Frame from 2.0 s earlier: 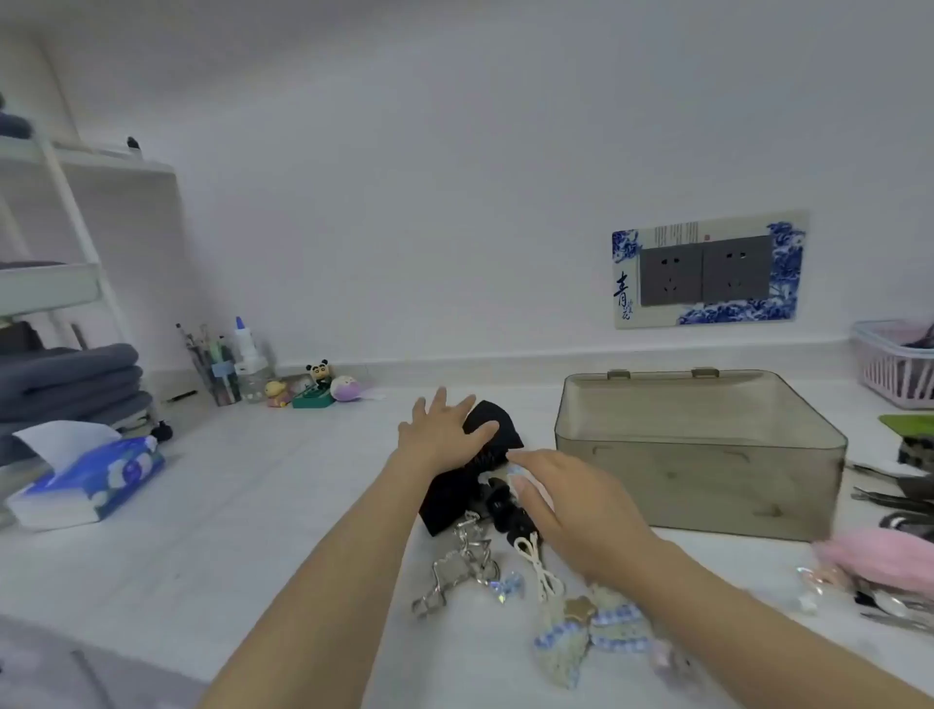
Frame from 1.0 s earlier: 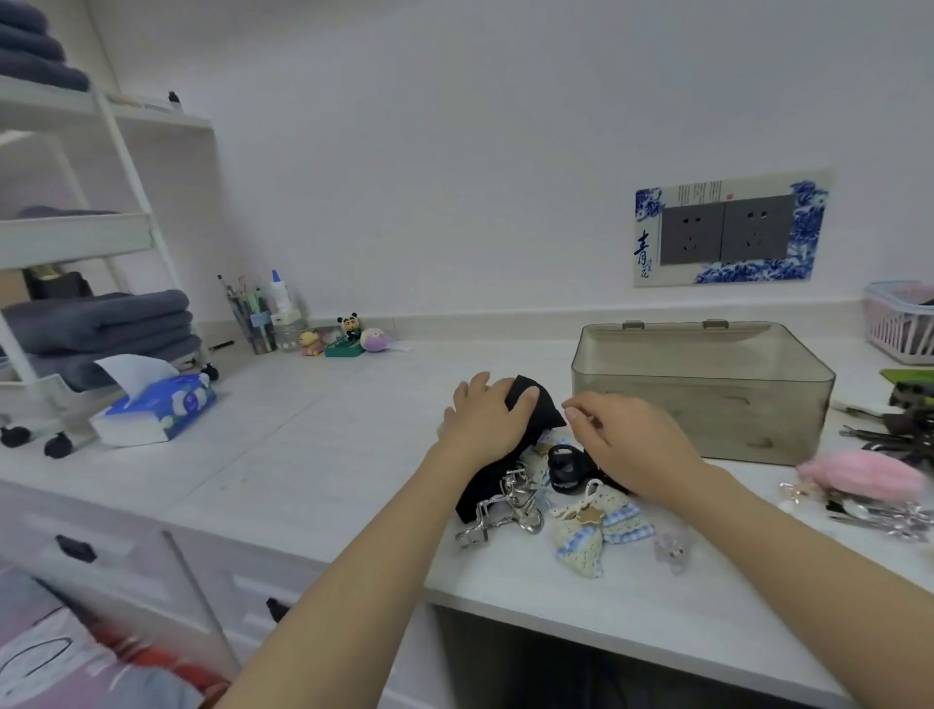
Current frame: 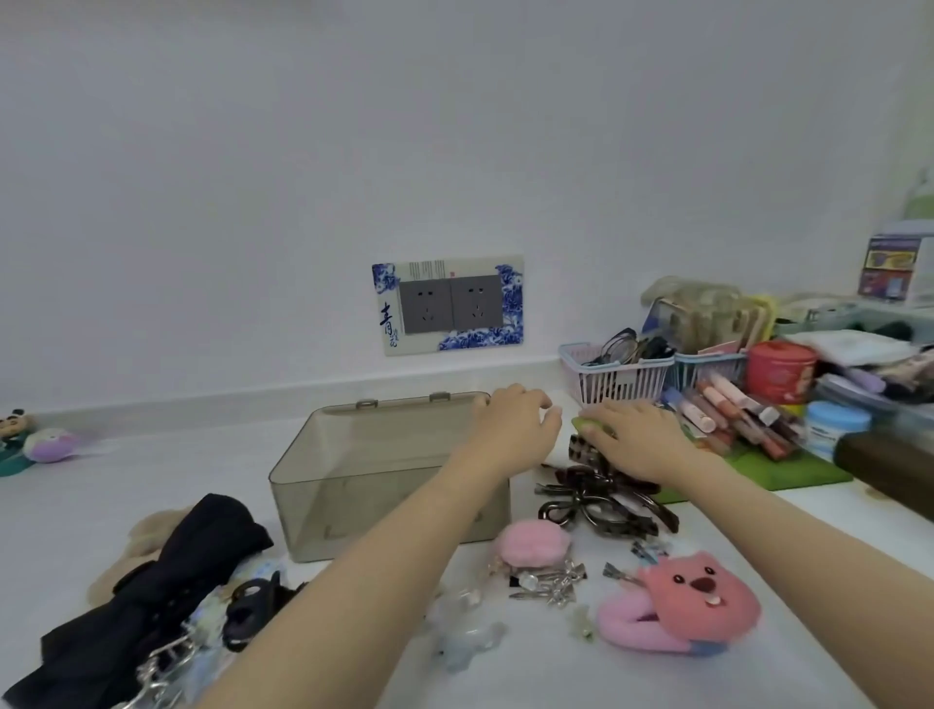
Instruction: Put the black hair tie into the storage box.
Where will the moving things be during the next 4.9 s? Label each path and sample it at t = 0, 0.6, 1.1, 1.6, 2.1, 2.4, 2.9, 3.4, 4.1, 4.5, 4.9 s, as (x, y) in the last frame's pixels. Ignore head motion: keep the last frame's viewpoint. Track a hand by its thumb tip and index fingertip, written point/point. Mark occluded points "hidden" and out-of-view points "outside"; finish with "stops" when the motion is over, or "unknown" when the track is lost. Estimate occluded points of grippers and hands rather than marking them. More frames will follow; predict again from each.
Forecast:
bunch of dark brown bow-shaped claw clips: (598, 500) (598, 500) (601, 541) (598, 537) (602, 531) (602, 505) (495, 396) (393, 445) (391, 468) (398, 474) (405, 483)
checkered rectangular claw clip: (591, 453) (591, 453) (631, 490) (641, 485) (653, 480) (659, 460) (577, 368) (445, 393) (421, 418) (429, 411) (436, 427)
left hand: (555, 403)/(550, 403) (547, 403)/(550, 408) (611, 527)/(607, 507) (604, 529)/(621, 507) (613, 526)/(625, 501) (614, 496)/(625, 473) (490, 388)/(506, 369) (380, 433)/(394, 418) (369, 462)/(370, 425) (381, 470)/(389, 433) (384, 475)/(397, 445)
right hand: (581, 423)/(577, 410) (585, 449)/(577, 463) (609, 455)/(597, 449) (636, 452)/(628, 449) (651, 443)/(637, 439) (666, 426)/(647, 419) (558, 320)/(560, 326) (420, 369)/(429, 356) (398, 401)/(404, 386) (405, 393)/(413, 380) (412, 409)/(416, 399)

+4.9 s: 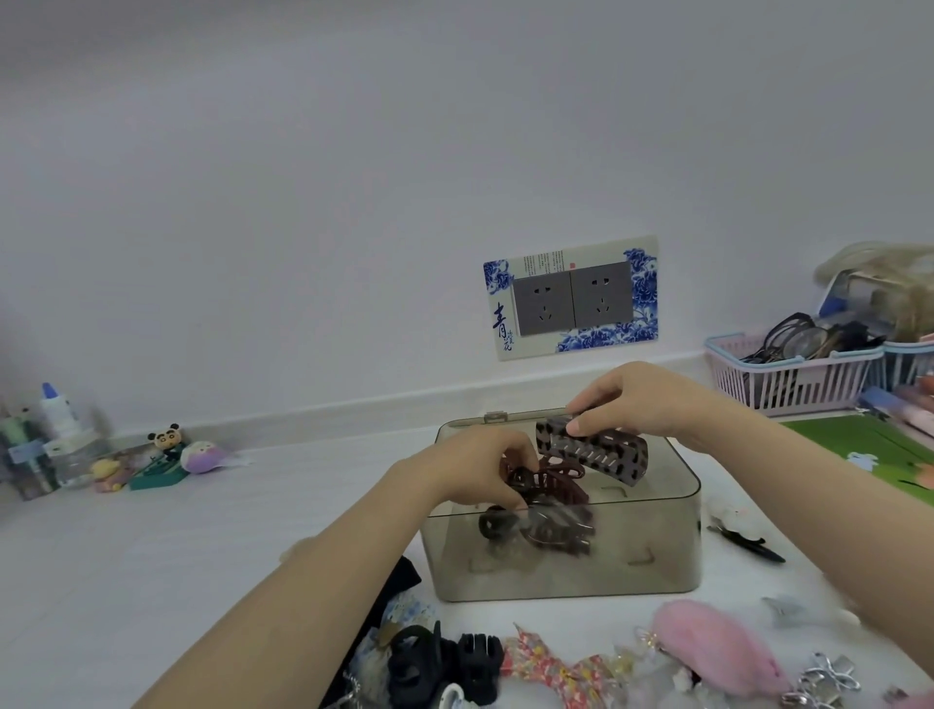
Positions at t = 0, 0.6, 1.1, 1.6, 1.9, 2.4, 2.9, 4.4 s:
bunch of dark brown bow-shaped claw clips: (540, 507) (530, 506) (541, 502) (514, 498) (514, 500) (513, 505) (507, 492) (483, 475)
checkered rectangular claw clip: (591, 450) (614, 426) (615, 419) (592, 438) (591, 448) (590, 448) (581, 457) (496, 523)
left hand: (528, 504)/(537, 468) (551, 448)/(552, 445) (562, 479)/(554, 463) (496, 467)/(495, 442) (500, 467)/(493, 445) (516, 497)/(523, 475) (503, 478)/(499, 467) (476, 462)/(477, 469)
right hand: (563, 429)/(562, 416) (584, 402)/(593, 381) (587, 394)/(596, 369) (561, 418)/(569, 389) (560, 430)/(567, 402) (559, 432)/(565, 400) (553, 440)/(554, 406) (487, 518)/(509, 502)

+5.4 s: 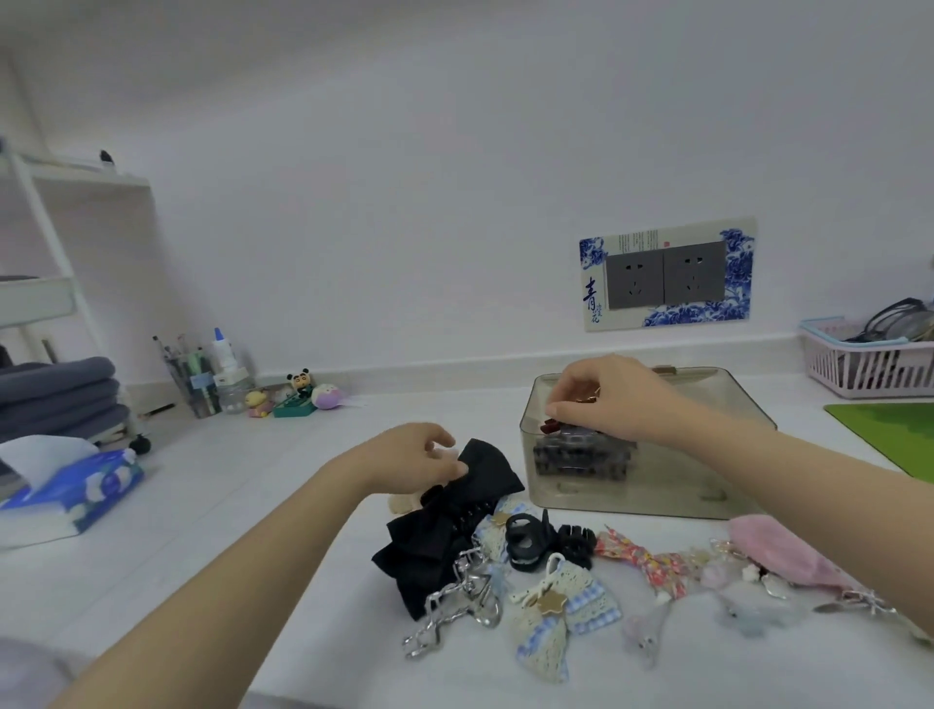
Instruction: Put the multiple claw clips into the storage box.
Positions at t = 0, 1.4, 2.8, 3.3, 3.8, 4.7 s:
large black fabric bow: (445, 523) (569, 392) (673, 397) (673, 418) (739, 397) (739, 397)
beige plush bear hair accessory: (406, 503) (406, 503) (406, 503) (406, 503) (422, 498) (452, 488)
left hand: (466, 465)/(458, 439) (536, 383)/(552, 364) (625, 386)/(634, 374) (632, 408)/(636, 413) (597, 368)/(606, 383) (453, 505)/(456, 455)
right hand: (545, 407)/(547, 408) (572, 318)/(545, 345) (663, 390)/(666, 378) (662, 415)/(678, 410) (637, 393)/(625, 377) (580, 428)/(561, 405)

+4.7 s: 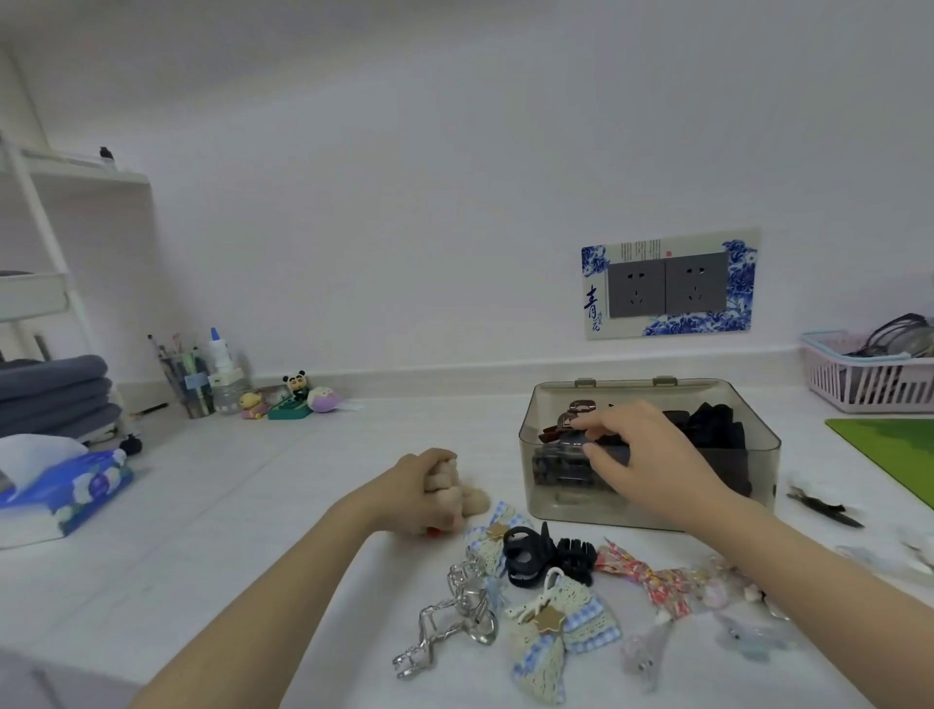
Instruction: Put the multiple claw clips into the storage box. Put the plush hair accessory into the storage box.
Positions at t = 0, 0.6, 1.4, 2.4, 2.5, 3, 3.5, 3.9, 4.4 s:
beige plush bear hair accessory: (450, 497) (519, 400) (695, 468) stops
small light pink plush hair clip: (779, 570) (779, 570) (779, 570) (779, 570) (779, 570) (779, 570) (794, 560) (799, 490) (661, 393)
pink beaver-face plush hair clip: outside outside outside outside outside outside outside outside (818, 437)
left hand: (451, 515)/(455, 463) (532, 416)/(527, 357) (703, 457)/(706, 435) (704, 400)/(691, 413) (698, 390)/(695, 401) (774, 522)/(777, 518) (861, 599)/(806, 533) (883, 550)/(817, 469) (721, 416)/(670, 373)
right hand: (583, 439)/(563, 416) (641, 417)/(621, 399) (759, 409)/(733, 394) (748, 412)/(728, 395) (744, 407)/(719, 398) (788, 507)/(771, 514) outside outside (806, 441)/(804, 391)

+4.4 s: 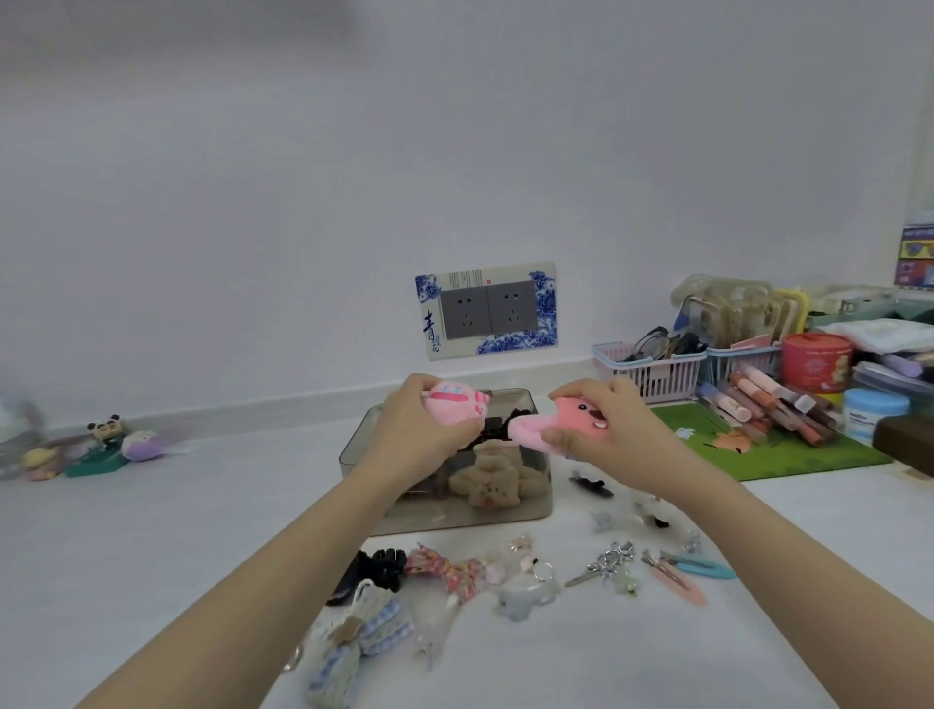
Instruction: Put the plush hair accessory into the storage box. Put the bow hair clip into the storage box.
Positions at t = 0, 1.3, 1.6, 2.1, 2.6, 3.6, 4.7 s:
small light pink plush hair clip: (454, 402) (466, 426) (471, 430) (469, 432) (472, 395) (505, 414) (504, 416)
pink beaver-face plush hair clip: (562, 425) (477, 434) (488, 465) (497, 484) stops
left hand: (487, 417)/(454, 384) (473, 445)/(465, 423) (481, 449)/(469, 416) (485, 445)/(469, 416) (467, 390)/(480, 387) (505, 406)/(508, 404) (429, 543)/(446, 520)
right hand: (540, 430)/(546, 391) (471, 425)/(455, 415) (493, 443)/(478, 448) (500, 469)/(495, 472) (479, 389)/(479, 385) (499, 416)/(501, 392) (449, 551)/(442, 535)

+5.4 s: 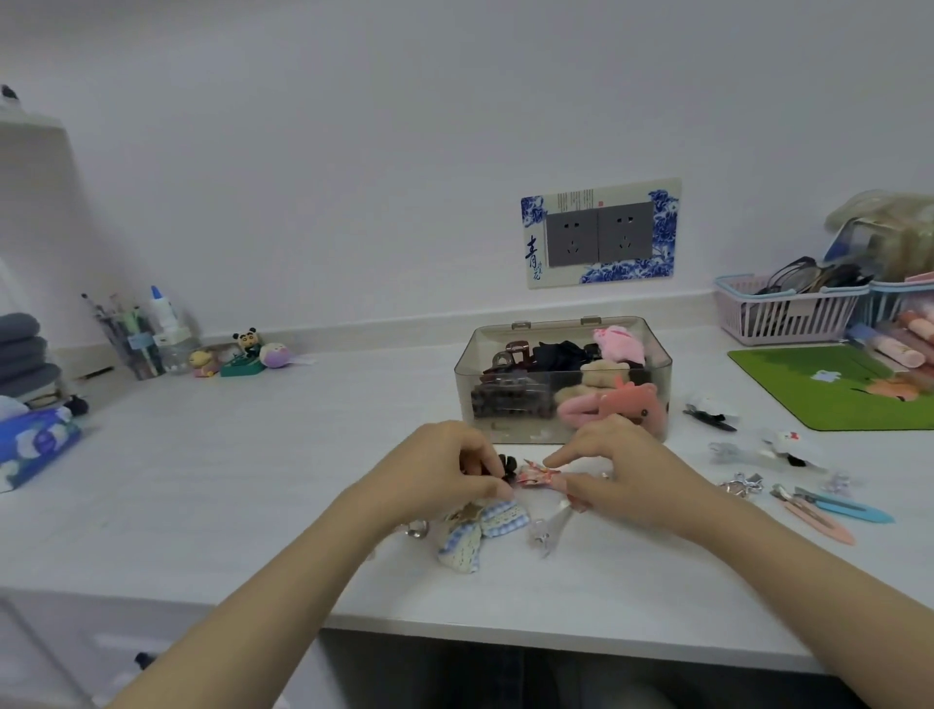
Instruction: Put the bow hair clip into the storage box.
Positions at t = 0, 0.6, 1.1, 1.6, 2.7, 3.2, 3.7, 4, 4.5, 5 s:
blue gingham lace bow clip with star: (476, 531) (477, 456) (479, 434) (494, 396) (574, 311) (563, 342) (558, 351) (552, 345) (547, 346) (541, 348)
blue gingham lace bow clip with star: hidden hidden (433, 451) (416, 390) (542, 344) (543, 358) (551, 373) (551, 368) (545, 356) (545, 356)
left hand: (517, 486)/(507, 474) (484, 472)/(481, 432) (435, 459)/(433, 438) (407, 400)/(405, 387) (539, 339)/(530, 334) (546, 326)/(549, 332) (540, 361)/(546, 342) (539, 343)/(539, 312) (532, 353)/(546, 334) (474, 466)/(492, 426)
right hand: (543, 478)/(535, 472) (488, 461)/(478, 446) (493, 427)/(489, 417) (509, 394)/(503, 384) (584, 305)/(594, 305) (561, 356)/(571, 353) (559, 357)/(554, 341) (563, 347)/(561, 337) (551, 360)/(549, 355) (490, 457)/(485, 443)

